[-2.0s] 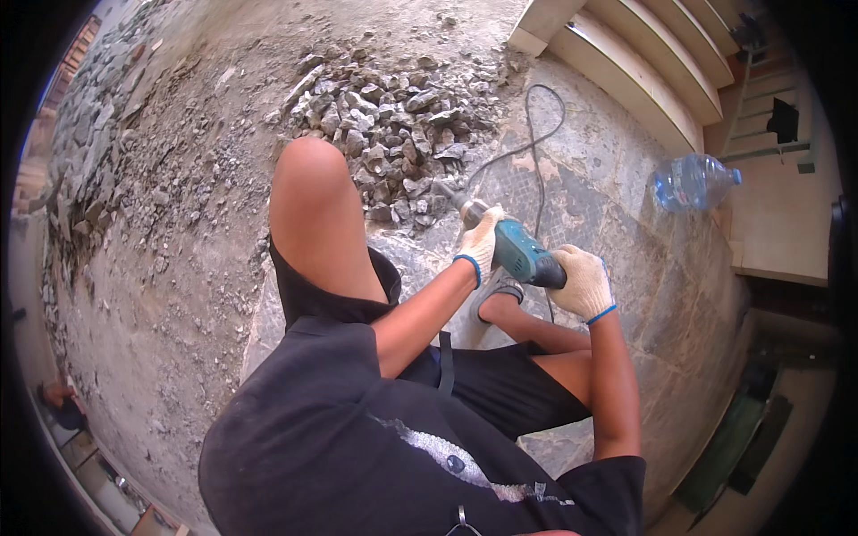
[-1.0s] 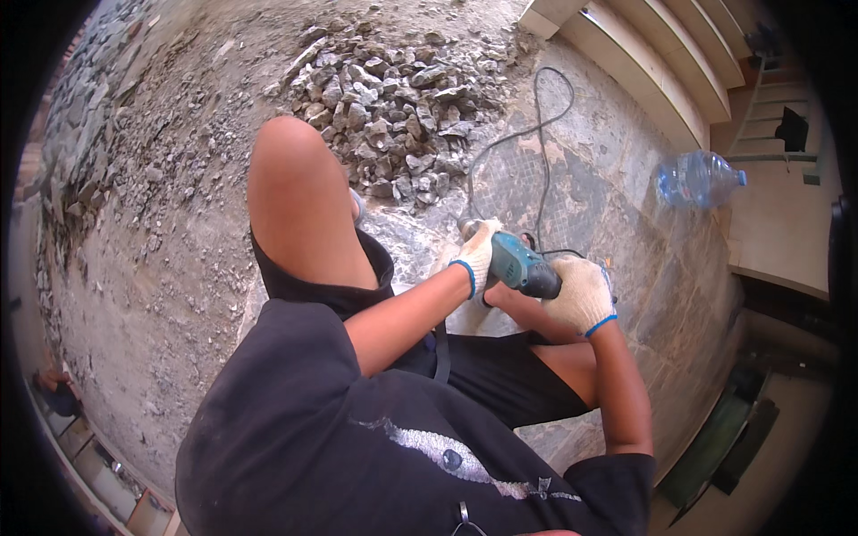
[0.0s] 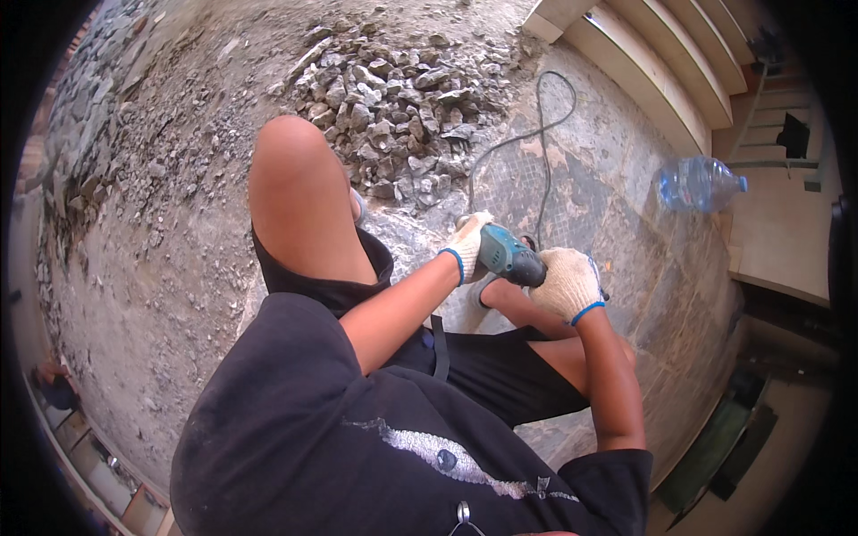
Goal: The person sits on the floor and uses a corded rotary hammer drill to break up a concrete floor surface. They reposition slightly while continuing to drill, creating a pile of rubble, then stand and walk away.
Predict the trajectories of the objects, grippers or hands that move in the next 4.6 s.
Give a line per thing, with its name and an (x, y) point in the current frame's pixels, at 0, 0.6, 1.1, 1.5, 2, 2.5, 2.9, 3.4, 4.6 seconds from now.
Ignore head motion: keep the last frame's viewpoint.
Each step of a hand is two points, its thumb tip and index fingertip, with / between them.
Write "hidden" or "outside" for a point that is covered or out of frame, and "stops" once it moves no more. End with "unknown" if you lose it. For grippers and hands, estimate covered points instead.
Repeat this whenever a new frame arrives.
left hand: (485, 214)/(503, 227) (489, 218)/(503, 231) (491, 224)/(497, 238) (491, 229)/(497, 238) (488, 225)/(497, 237) (480, 205)/(492, 219) (496, 193)/(506, 205) (490, 220)/(498, 233) (484, 206)/(492, 220)
right hand: (535, 282)/(542, 275) (509, 295)/(533, 281) (536, 299)/(536, 286) (506, 304)/(537, 292) (507, 300)/(533, 288) (529, 276)/(534, 261) (541, 283)/(546, 260) (538, 293)/(541, 278) (506, 298)/(530, 275)

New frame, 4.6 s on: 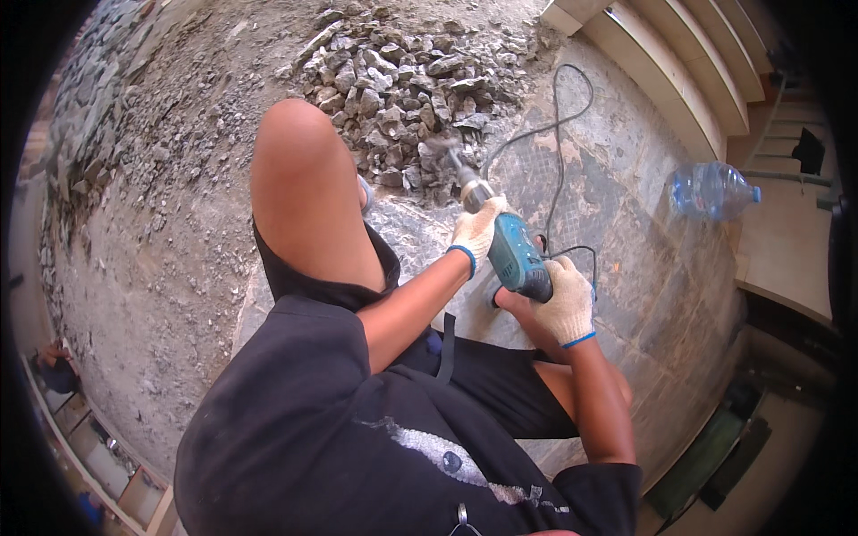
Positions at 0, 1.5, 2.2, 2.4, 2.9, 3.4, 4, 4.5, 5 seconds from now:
teal corded rotary hammer drill: (513, 251) (527, 287) (519, 261) (518, 256) (522, 269) (516, 251) (525, 231) (551, 187) (537, 163)
left hand: (495, 200)/(502, 215) (501, 241)/(512, 258) (490, 218)/(515, 231) (488, 215)/(512, 226) (496, 225)/(504, 234) (490, 202)/(501, 213) (517, 181)/(525, 196) (530, 140)/(546, 158) (517, 124)/(537, 139)
right hand: (513, 297)/(539, 275) (558, 315)/(560, 302) (556, 290)/(558, 278) (530, 287)/(559, 269) (552, 297)/(556, 285) (536, 292)/(549, 268) (548, 274)/(553, 256) (585, 216)/(585, 204) (565, 188)/(571, 176)

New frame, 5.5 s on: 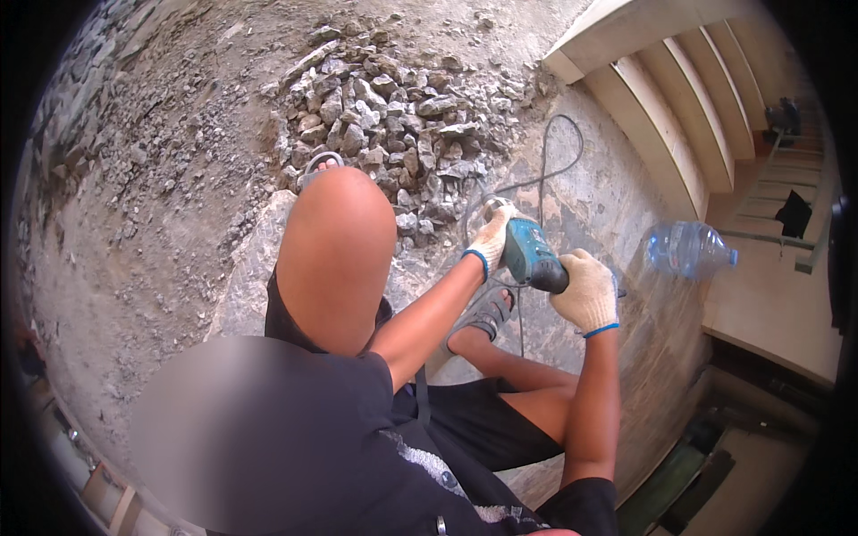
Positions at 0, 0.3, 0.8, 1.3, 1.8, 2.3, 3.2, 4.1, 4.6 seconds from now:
teal corded rotary hammer drill: (530, 252) (529, 264) (531, 240) (529, 237) (527, 270) (517, 270) (531, 302) (531, 280) (536, 263)
left hand: (506, 204)/(527, 221) (512, 214)/(530, 230) (509, 196)/(529, 212) (508, 194)/(526, 209) (514, 228)/(517, 237) (499, 222)/(499, 233) (522, 252)/(533, 268) (517, 227)/(532, 245) (518, 213)/(532, 229)
right hand: (558, 287)/(559, 271) (564, 300)/(563, 284) (568, 271)/(567, 258) (562, 268)/(563, 257) (550, 302)/(551, 289) (545, 307)/(545, 288) (548, 344)/(554, 326) (557, 319)/(559, 297) (561, 298)/(564, 281)

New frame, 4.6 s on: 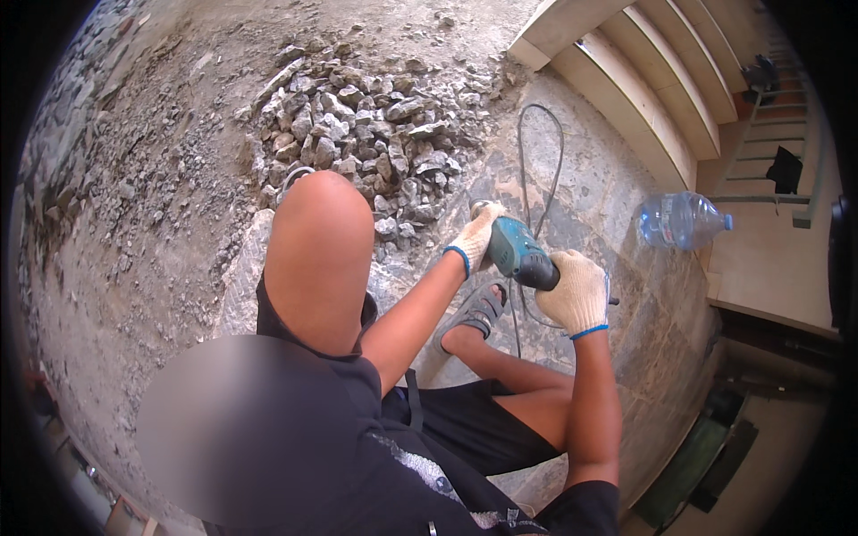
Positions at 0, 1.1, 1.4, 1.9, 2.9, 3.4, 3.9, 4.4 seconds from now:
teal corded rotary hammer drill: (517, 252) (522, 233) (516, 240) (517, 239) (519, 239) (511, 216) (495, 221) (501, 239)
left hand: (494, 204)/(512, 219) (501, 189)/(509, 200) (501, 194)/(507, 206) (501, 195)/(508, 206) (502, 189)/(512, 202) (497, 174)/(509, 188) (482, 177)/(500, 193) (485, 188)/(495, 199)
right hand: (545, 284)/(547, 266) (546, 261)/(552, 249) (540, 271)/(544, 260) (542, 269)/(546, 259) (542, 268)/(548, 258) (537, 248)/(546, 238) (512, 257)/(521, 242) (508, 283)/(529, 265)

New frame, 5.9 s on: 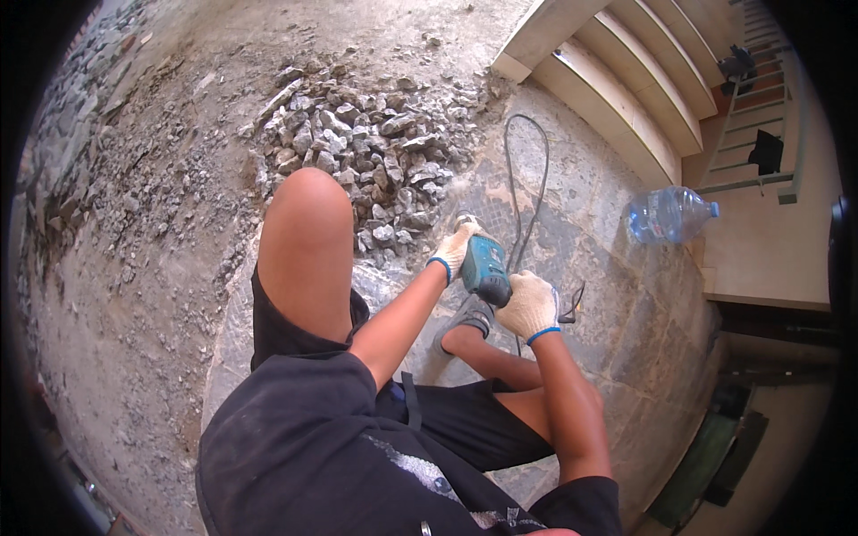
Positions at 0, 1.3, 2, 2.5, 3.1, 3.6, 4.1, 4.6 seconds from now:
teal corded rotary hammer drill: (484, 267) (491, 267) (488, 263) (494, 277) (519, 264) (512, 254) (509, 261) (506, 272)
left hand: (474, 224)/(483, 235) (478, 225)/(492, 236) (469, 211)/(490, 228) (480, 228)/(502, 246) (489, 223)/(510, 234) (485, 218)/(509, 227) (482, 220)/(509, 232) (489, 230)/(501, 240)
right hand: (502, 304)/(510, 293) (512, 304)/(517, 289) (513, 299)/(515, 282) (519, 311)/(524, 299) (553, 291)/(550, 276) (549, 279)/(546, 267) (542, 286)/(541, 274) (533, 301)/(535, 289)

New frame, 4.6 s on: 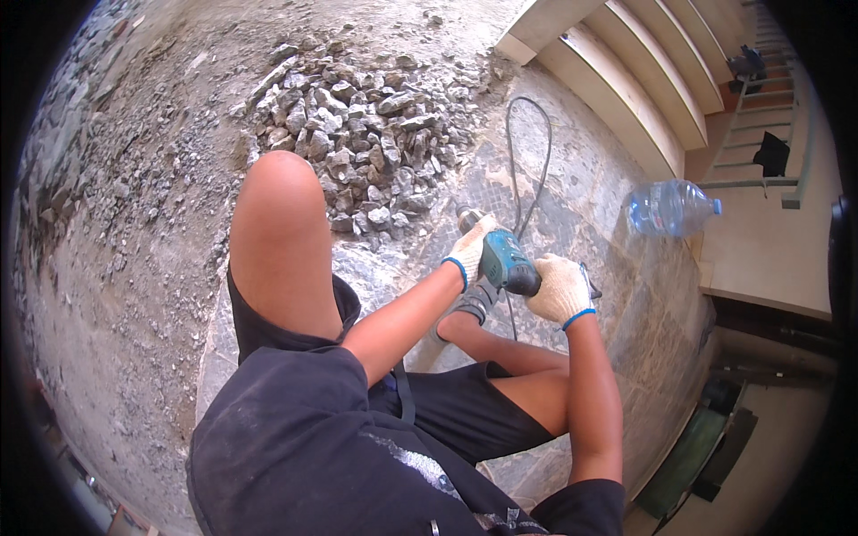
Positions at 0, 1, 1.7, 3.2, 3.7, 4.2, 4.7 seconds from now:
teal corded rotary hammer drill: (505, 260) (503, 264) (503, 264) (524, 200) (480, 214) (444, 236) (442, 245)
left hand: (489, 215)/(501, 226) (483, 216)/(496, 227) (477, 215)/(499, 229) (490, 164)/(509, 169) (456, 173)/(480, 185) (436, 188)/(463, 204) (442, 200)/(462, 213)
right hand: (533, 291)/(535, 279) (528, 295)/(530, 285) (532, 296)/(533, 284) (555, 226)/(553, 215) (505, 239)/(510, 232) (462, 272)/(470, 262) (462, 279)/(468, 267)

